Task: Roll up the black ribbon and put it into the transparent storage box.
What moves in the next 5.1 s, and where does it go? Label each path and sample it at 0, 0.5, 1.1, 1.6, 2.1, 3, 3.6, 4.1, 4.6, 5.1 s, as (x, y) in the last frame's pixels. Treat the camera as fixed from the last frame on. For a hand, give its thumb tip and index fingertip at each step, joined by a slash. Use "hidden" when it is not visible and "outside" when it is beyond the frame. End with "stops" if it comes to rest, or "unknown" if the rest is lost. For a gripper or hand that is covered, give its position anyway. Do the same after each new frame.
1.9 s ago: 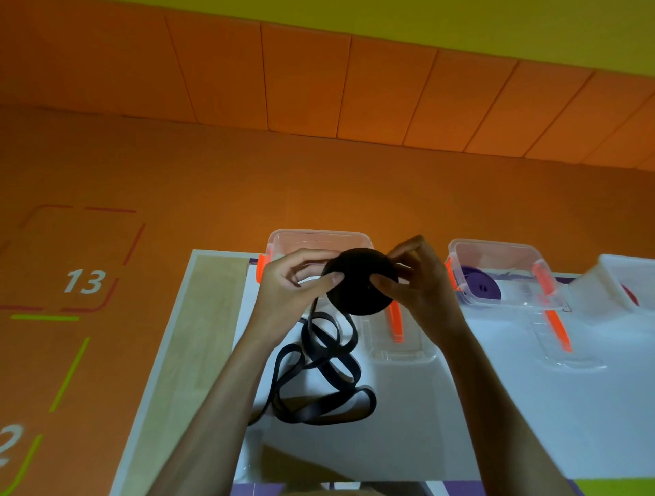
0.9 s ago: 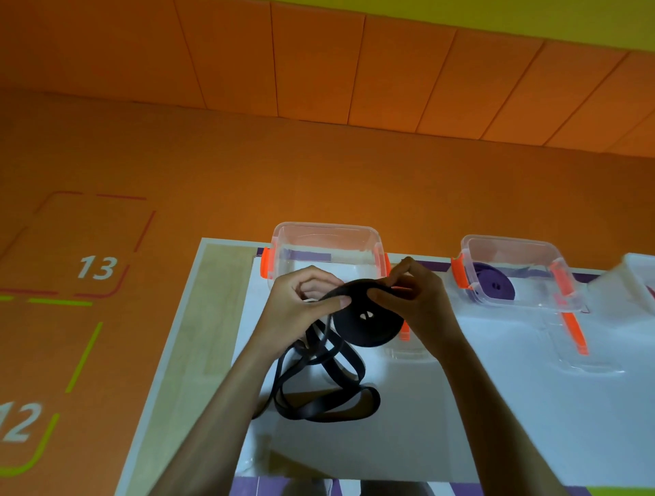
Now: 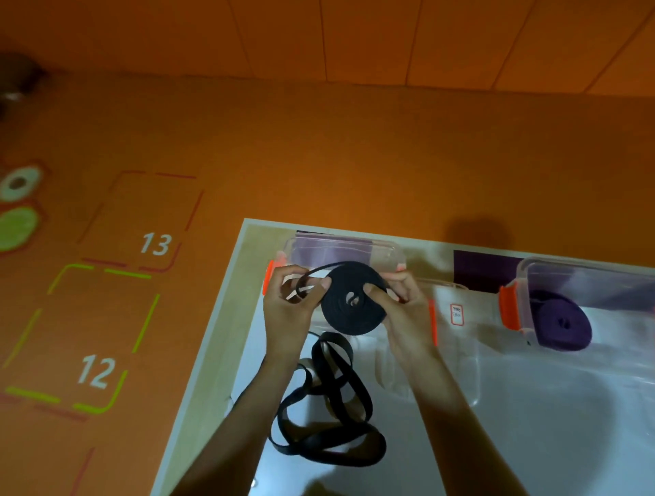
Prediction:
black ribbon: (353, 298) (356, 286) (341, 292) (345, 292) (330, 299) stops
black ribbon: (330, 407) (330, 407) (330, 407) (330, 407) (330, 407) (324, 405) (311, 397) (320, 377) (310, 369) (280, 356)
left hand: (327, 281)/(310, 273) (333, 280)/(326, 270) (330, 275)/(320, 275) (329, 276)/(321, 274) (276, 359)/(286, 358) (311, 400)/(308, 391) (301, 393)/(290, 377) (307, 415)/(294, 386) (275, 410)/(264, 389) (265, 364)/(266, 346)
right hand: (363, 289)/(376, 281) (369, 285)/(383, 282) (350, 299)/(360, 297) (353, 291)/(359, 290) (352, 372)/(359, 358) (347, 375)/(348, 367) (306, 399)/(325, 365) (331, 377)/(331, 365) (299, 397)/(319, 376) (265, 386)/(275, 350)

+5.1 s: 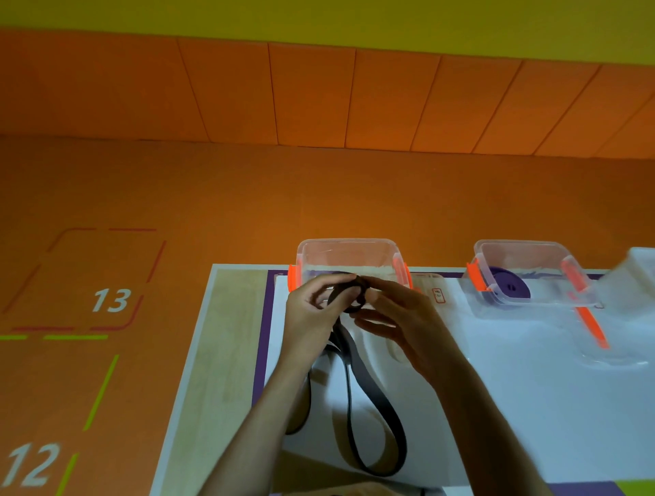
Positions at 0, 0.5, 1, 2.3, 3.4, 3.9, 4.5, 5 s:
black ribbon: (349, 298) (364, 292) (381, 284) (373, 290) (378, 292) (384, 289) (383, 288) (378, 289)
left hand: (354, 287)/(354, 273) (363, 297)/(357, 287) (373, 299)/(370, 288) (364, 294)/(371, 272) (366, 303)/(383, 274) (371, 293)/(381, 264) (371, 300)/(374, 264) (369, 290)/(361, 265)
right hand: (366, 290)/(358, 278) (372, 285)/(375, 267) (390, 282)/(389, 268) (376, 305)/(377, 283) (382, 299)/(382, 269) (391, 296)/(395, 267) (384, 305)/(387, 276) (374, 315)/(378, 287)

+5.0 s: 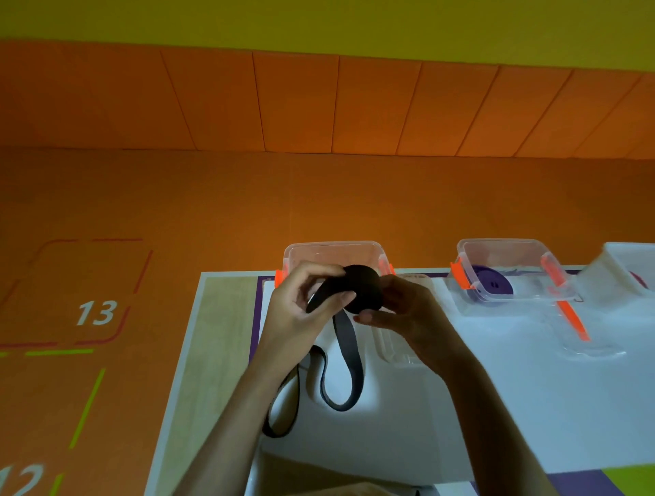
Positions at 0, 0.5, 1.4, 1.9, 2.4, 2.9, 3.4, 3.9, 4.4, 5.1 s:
left hand: (349, 289)/(340, 265) (358, 280)/(349, 254) (351, 288)/(348, 268) (351, 294)/(348, 267) (347, 304)/(346, 272) (362, 296)/(364, 270) (352, 298)/(352, 263) (358, 284)/(340, 230) (346, 294)/(336, 256) (348, 295)/(343, 256)
right hand: (355, 315)/(359, 287) (370, 293)/(380, 276) (369, 291)/(387, 279) (371, 287)/(371, 261) (378, 286)/(375, 259) (385, 292)/(382, 271) (377, 299)/(382, 275) (363, 304)/(373, 274) (366, 303)/(372, 285) (377, 289)/(377, 275)

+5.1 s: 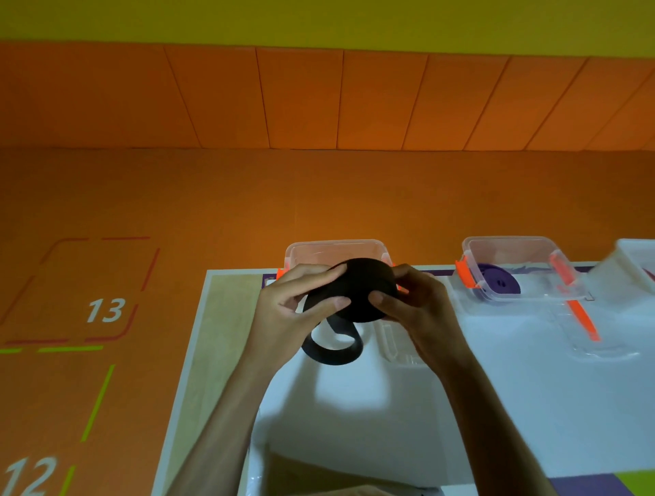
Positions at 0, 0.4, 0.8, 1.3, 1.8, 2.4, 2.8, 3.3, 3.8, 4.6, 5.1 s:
black ribbon: (362, 289) (356, 292) (361, 293) (372, 303) (394, 295) (407, 308) (391, 313) (367, 313) (364, 307) (368, 299) (350, 293)
left hand: (344, 298)/(339, 258) (339, 299)/(334, 261) (348, 305)/(340, 257) (317, 305)/(297, 275) (318, 340)/(319, 335) (299, 349)/(300, 330) (366, 315)/(365, 287) (352, 294)/(343, 284) (344, 298)/(336, 287) (339, 290)/(331, 286) (333, 279)/(323, 272)
right hand: (374, 292)/(375, 277) (366, 299)/(370, 278) (373, 290)/(376, 259) (372, 286)/(378, 263) (398, 278)/(406, 260) (407, 292)/(411, 275) (384, 304)/(384, 285) (373, 298)/(395, 291) (367, 289)/(382, 278) (384, 290)/(398, 297) (359, 288)/(370, 276)

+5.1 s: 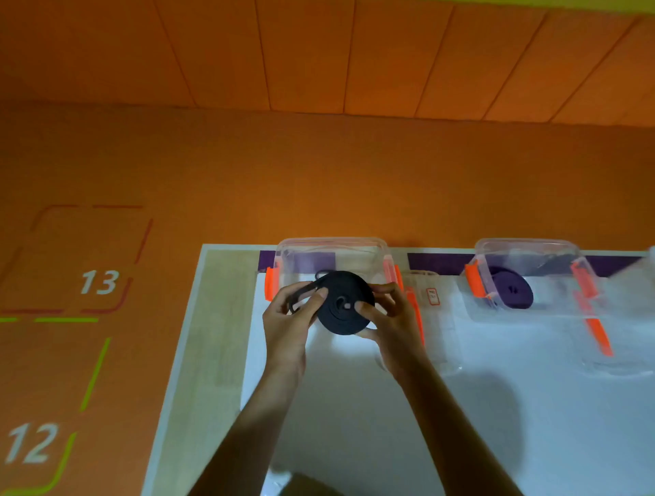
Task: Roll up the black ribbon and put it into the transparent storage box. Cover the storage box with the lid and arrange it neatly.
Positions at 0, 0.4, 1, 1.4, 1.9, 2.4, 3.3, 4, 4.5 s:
black ribbon: (343, 303) (345, 271) (334, 286) stops
clear lid with orange handle: (425, 319) (425, 319) (425, 319) (425, 319) (425, 319) (448, 360) (336, 272) stops
left hand: (323, 294)/(313, 285) (334, 255)/(316, 264) (330, 263)/(318, 270) (331, 271)/(312, 267) (306, 304)/(287, 277) (303, 306)/(272, 279) (286, 260)/(284, 255) (282, 268)/(276, 267) (298, 281)/(285, 260)
right hand: (352, 307)/(366, 295) (356, 276)/(368, 257) (342, 292)/(356, 281) (354, 270)/(354, 270) (411, 310)/(422, 304) (431, 368)/(451, 356) (337, 287)/(324, 267) (384, 270)/(389, 265) (407, 284)/(409, 274)

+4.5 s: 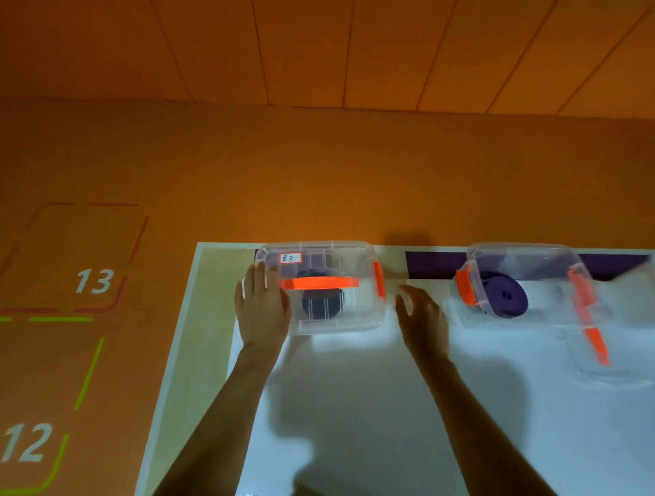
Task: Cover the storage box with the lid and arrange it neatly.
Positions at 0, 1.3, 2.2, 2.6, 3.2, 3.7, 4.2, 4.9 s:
clear lid with orange handle: (597, 343) (622, 345) (580, 290) (547, 282) (543, 282) (529, 281) stops
left hand: (284, 290)/(271, 267) (523, 304)/(510, 271) (510, 269)/(499, 272) (487, 283)/(466, 267) (496, 277)/(486, 274) (558, 304)/(542, 284) outside outside
right hand: (400, 296)/(402, 284) (600, 359)/(609, 343) (593, 301)/(577, 285) (565, 291)/(551, 272) (599, 280)/(599, 269) (645, 328)/(637, 316) outside outside

